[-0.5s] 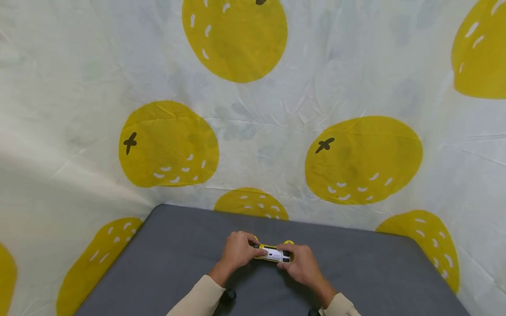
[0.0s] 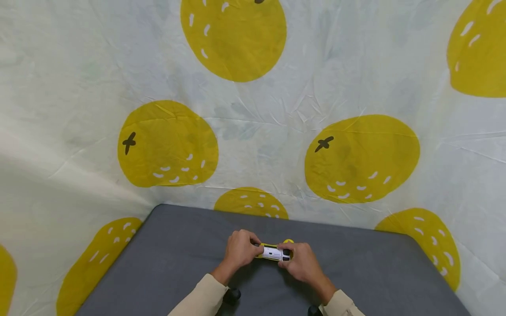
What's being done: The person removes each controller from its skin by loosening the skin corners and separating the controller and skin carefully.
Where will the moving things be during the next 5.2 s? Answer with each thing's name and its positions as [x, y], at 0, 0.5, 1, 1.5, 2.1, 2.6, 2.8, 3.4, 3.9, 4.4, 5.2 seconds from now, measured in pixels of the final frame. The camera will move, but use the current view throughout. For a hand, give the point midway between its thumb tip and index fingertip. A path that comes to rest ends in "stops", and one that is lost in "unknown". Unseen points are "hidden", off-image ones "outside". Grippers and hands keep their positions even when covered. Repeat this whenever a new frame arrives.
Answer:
yellow silicone controller skin: [272, 247] [272, 247] [272, 246] [271, 247] [270, 248] [268, 255] stops
left hand: [267, 248] [272, 251] [269, 250] [268, 254] [266, 248] [259, 242] [257, 243] [263, 246] [265, 255] stops

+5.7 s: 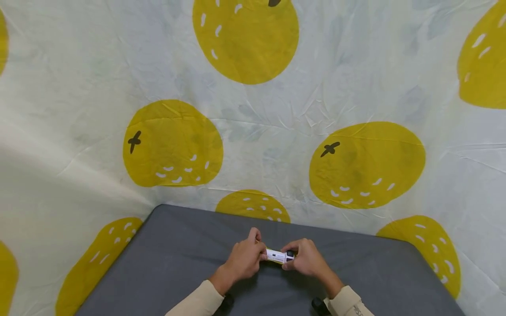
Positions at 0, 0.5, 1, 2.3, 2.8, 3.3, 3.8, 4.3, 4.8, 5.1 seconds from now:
white game controller: [275, 256] [275, 253] [276, 254] [282, 237] [285, 229] [286, 223] [287, 226] [285, 233] [283, 242] [281, 246]
yellow silicone controller skin: [274, 262] [272, 259] [273, 260] [281, 244] [285, 236] [286, 228] [287, 229] [284, 237] [283, 245] [281, 248]
left hand: [271, 257] [255, 254] unknown
right hand: [286, 262] [287, 261] [288, 260] [304, 240] [310, 230] [313, 223] [315, 223] [311, 228] [309, 235] [306, 239]

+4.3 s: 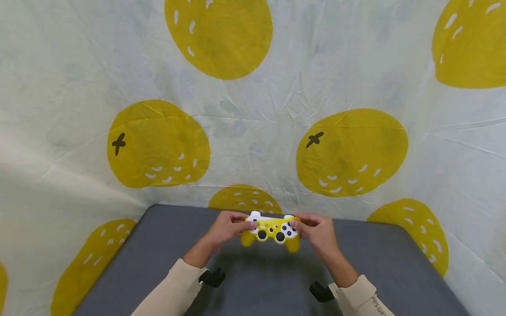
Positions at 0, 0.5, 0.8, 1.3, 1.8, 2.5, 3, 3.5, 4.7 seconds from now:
white game controller: [271, 226] [271, 234] [269, 238] [266, 242] [265, 244] stops
yellow silicone controller skin: [271, 229] [271, 237] [269, 240] [266, 244] [265, 247] [264, 247] stops
left hand: [260, 223] [260, 232] [259, 237] [256, 242] [256, 244] [253, 244] [254, 248] stops
right hand: [297, 219] [296, 226] [294, 230] [287, 242] [288, 245] [286, 246] stops

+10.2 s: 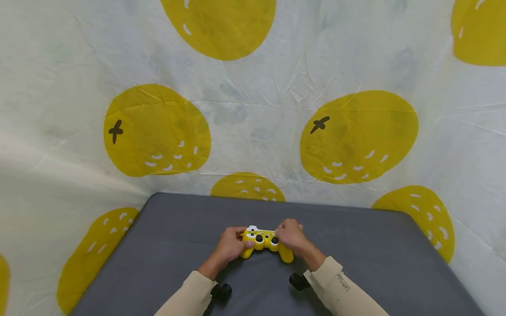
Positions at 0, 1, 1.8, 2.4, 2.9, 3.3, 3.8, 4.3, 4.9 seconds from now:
right hand: [285, 237] [282, 241] [269, 237] [270, 237] [269, 245] [269, 239] [294, 242] [292, 249] [291, 247]

